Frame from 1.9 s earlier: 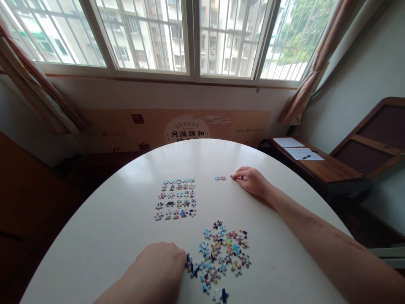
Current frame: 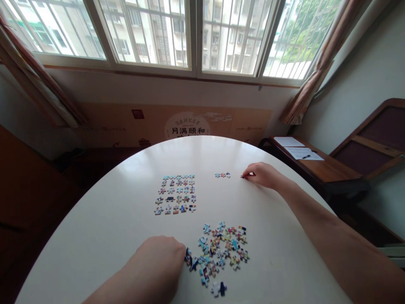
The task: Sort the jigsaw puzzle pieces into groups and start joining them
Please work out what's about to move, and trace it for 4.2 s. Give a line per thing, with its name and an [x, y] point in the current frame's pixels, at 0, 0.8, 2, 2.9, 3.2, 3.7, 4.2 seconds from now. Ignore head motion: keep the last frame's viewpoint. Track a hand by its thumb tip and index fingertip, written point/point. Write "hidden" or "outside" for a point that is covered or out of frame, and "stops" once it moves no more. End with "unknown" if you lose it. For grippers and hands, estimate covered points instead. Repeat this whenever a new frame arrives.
gray-blue puzzle piece: [243, 177] [233, 175] stops
pale blue patterned puzzle piece: hidden hidden [237, 192] [238, 175] stops
right hand: [247, 176]/[242, 179] [236, 176]/[231, 177] [242, 192]/[236, 197] [241, 173]/[237, 174] [241, 173]/[236, 174] [233, 176]/[229, 177] [217, 221]/[213, 228]

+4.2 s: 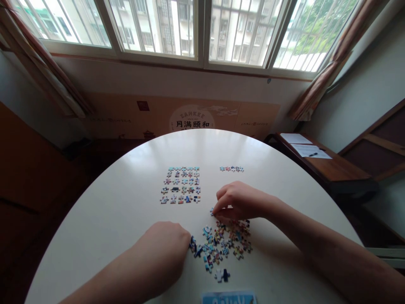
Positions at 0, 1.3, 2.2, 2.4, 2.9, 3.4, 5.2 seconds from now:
light blue puzzle piece: [213, 212] [223, 176] stops
reddish multicolored puzzle piece: hidden hidden hidden hidden [224, 230] [223, 200] [229, 176]
left hand: [175, 253]/[180, 258] [174, 255]/[180, 259] [172, 252]/[177, 256] [172, 241]/[176, 247] [173, 236]/[174, 241] [176, 243]/[176, 242] unknown
right hand: [221, 212]/[216, 218] [226, 176]/[223, 179] [226, 174]/[222, 175] [226, 175]/[222, 176] [238, 225]/[223, 228] [229, 198]/[220, 198] [235, 180]/[230, 174]

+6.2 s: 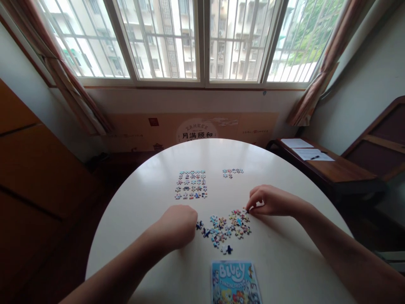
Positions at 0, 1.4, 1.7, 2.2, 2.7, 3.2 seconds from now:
pinkish patterned puzzle piece: [245, 210] [240, 187] stops
navy and tan puzzle piece: hidden [179, 220] [161, 211] [161, 210] [170, 198] [172, 198]
left hand: [185, 226]/[188, 231] [171, 221]/[174, 222] [159, 209]/[155, 208] [157, 213]/[160, 206] [165, 203]/[167, 200] [167, 202]/[168, 199]
right hand: [253, 212]/[247, 215] [244, 187]/[239, 188] stops

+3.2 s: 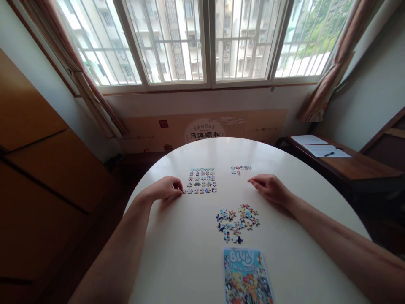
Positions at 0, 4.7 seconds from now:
pinkish patterned puzzle piece: [249, 181] [242, 171]
right hand: [252, 182]/[248, 184] [246, 173]/[242, 174]

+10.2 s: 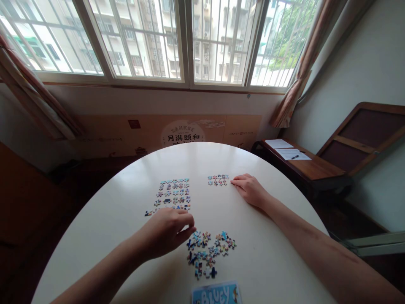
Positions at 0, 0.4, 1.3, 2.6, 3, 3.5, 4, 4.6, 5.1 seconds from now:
blue and white puzzle piece: hidden hidden hidden [206, 212] [204, 213] [213, 200] [209, 198] [210, 195] [211, 192]
left hand: [194, 227]/[187, 233] [194, 229]/[187, 236] [193, 231]/[188, 238] [195, 230]/[204, 214] [190, 228]/[200, 225] [188, 231]/[196, 235] [192, 232]/[195, 238] [192, 232]/[191, 241] [190, 233]/[189, 242]
right hand: [236, 185]/[229, 185] [238, 183]/[231, 184] [238, 183]/[230, 181] [220, 217]/[207, 218] [214, 222]/[204, 219] [219, 209]/[211, 205] [216, 211]/[209, 201] [216, 206]/[211, 199] [218, 196]/[213, 193]

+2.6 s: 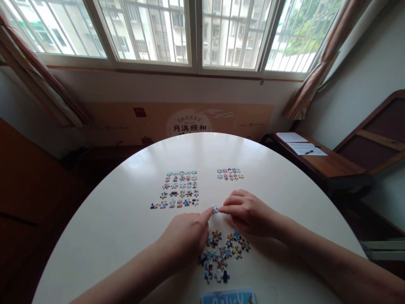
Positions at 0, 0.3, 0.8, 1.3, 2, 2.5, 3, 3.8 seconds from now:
blue and white puzzle piece: [215, 209] [214, 209] [223, 195] [218, 193] [220, 190] [220, 186] stops
cream and orange puzzle piece: [216, 235] [216, 235] [216, 235] [216, 235] [216, 235] [216, 235] [216, 235] [222, 219]
left hand: [204, 227]/[213, 209] [198, 225]/[209, 222] [197, 229]/[205, 233] [201, 229]/[204, 236] [201, 230]/[200, 239] [199, 231]/[198, 240] [196, 229]/[206, 233] [187, 239]/[203, 251]
right hand: [231, 214]/[217, 215] [225, 220]/[213, 216] [229, 205]/[220, 200] [226, 208]/[218, 196] [227, 202]/[220, 194] [228, 191]/[222, 187] [231, 189]/[224, 184] [234, 226]/[226, 229]

